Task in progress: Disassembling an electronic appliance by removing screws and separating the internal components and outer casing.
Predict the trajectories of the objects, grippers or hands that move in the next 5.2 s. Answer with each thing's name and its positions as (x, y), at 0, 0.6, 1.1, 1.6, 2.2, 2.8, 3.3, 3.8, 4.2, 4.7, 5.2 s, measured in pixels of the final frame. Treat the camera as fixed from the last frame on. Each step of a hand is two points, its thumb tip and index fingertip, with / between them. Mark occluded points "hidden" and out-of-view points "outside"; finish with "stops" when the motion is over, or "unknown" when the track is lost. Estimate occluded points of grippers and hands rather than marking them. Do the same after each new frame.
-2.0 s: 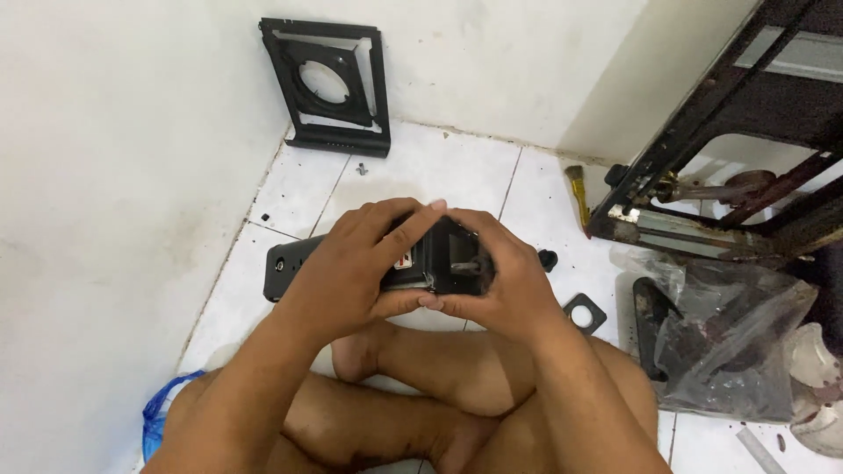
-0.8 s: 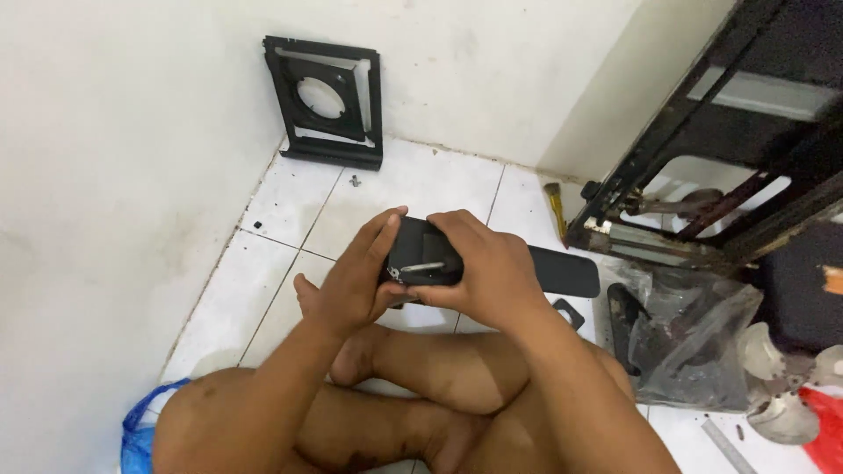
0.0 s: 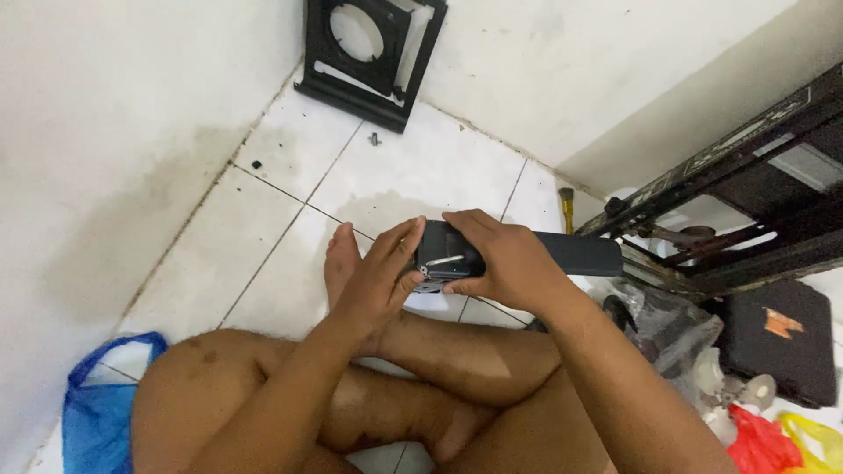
black appliance casing: (501, 257) (485, 255) (475, 245) (473, 244) (500, 266) (506, 267) (504, 269) (507, 267) (503, 271) (510, 268) (510, 266)
left hand: (421, 274)/(420, 219) (400, 271)/(386, 221) (230, 201)/(221, 191) (248, 189)/(245, 195) (413, 270)/(415, 266) (417, 275)/(408, 273) (414, 275)/(409, 271) (417, 272)/(413, 272) stops
right hand: (449, 293)/(446, 218) (435, 282)/(441, 217) (435, 278)/(441, 211) (438, 277)/(443, 208) (439, 291)/(443, 226) (441, 295)/(444, 228) (440, 295)/(444, 228) (444, 298)/(446, 227) (443, 291)/(444, 223) stops

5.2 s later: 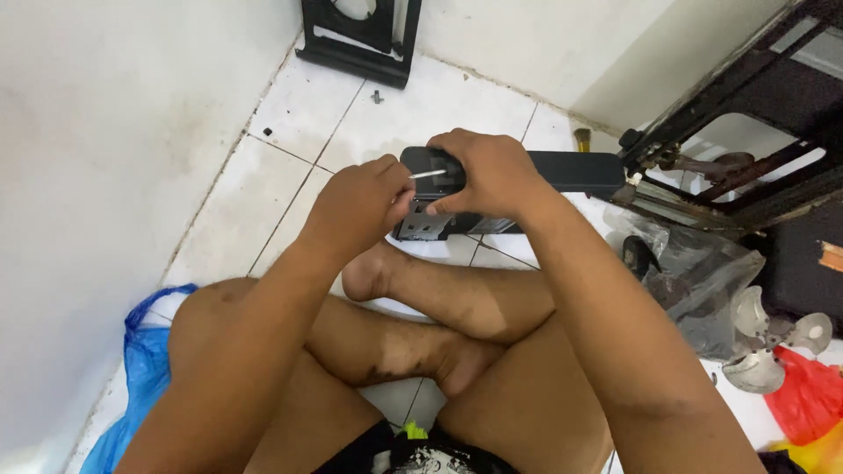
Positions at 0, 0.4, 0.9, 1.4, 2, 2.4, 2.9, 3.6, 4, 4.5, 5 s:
black appliance casing: (501, 187) (485, 188) (488, 189) (503, 186) (506, 187) (510, 186) (507, 187) (507, 189) (509, 189) (506, 191) (474, 189)
short black-handled screwdriver: (443, 172) (444, 160) (445, 159) (446, 161) (445, 165) (448, 164) (447, 167) (445, 170) (447, 171) (446, 174) (448, 143)
left hand: (408, 193)/(402, 193) (403, 190)/(401, 184) (405, 191)/(398, 186) (408, 185)/(405, 180) (407, 192)/(404, 185) (410, 186)/(410, 185) (406, 189)/(406, 185) (410, 200)/(405, 189) (409, 200)/(420, 191) (413, 199)/(413, 189) (409, 198)/(399, 187)
right hand: (437, 212)/(433, 146) (440, 212)/(431, 149) (439, 209)/(432, 147) (436, 210)/(437, 143) (442, 211)/(442, 146) (442, 215)/(443, 143) (443, 216)/(443, 146) (442, 218)/(444, 148) (444, 218)/(445, 149) (440, 222)/(441, 150) (467, 156)/(458, 137)

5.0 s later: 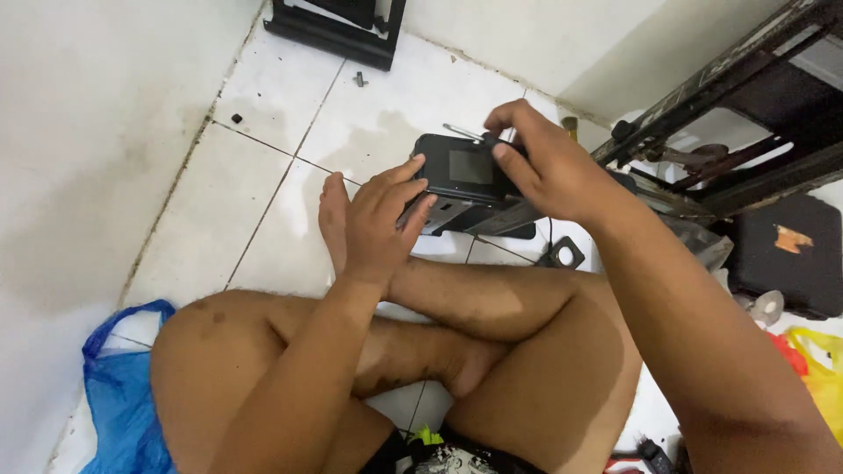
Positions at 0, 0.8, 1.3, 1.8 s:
black appliance casing: (507, 187) (502, 190) (502, 190) (504, 214)
short black-handled screwdriver: (479, 137) (459, 178) (452, 177) (435, 156)
left hand: (435, 196)/(426, 184) (435, 195)/(426, 180) (435, 194)/(424, 178) (422, 190)/(413, 157)
right hand: (500, 152)/(490, 131) (486, 184)/(479, 176) (470, 178)/(477, 174) (460, 160)/(460, 139)

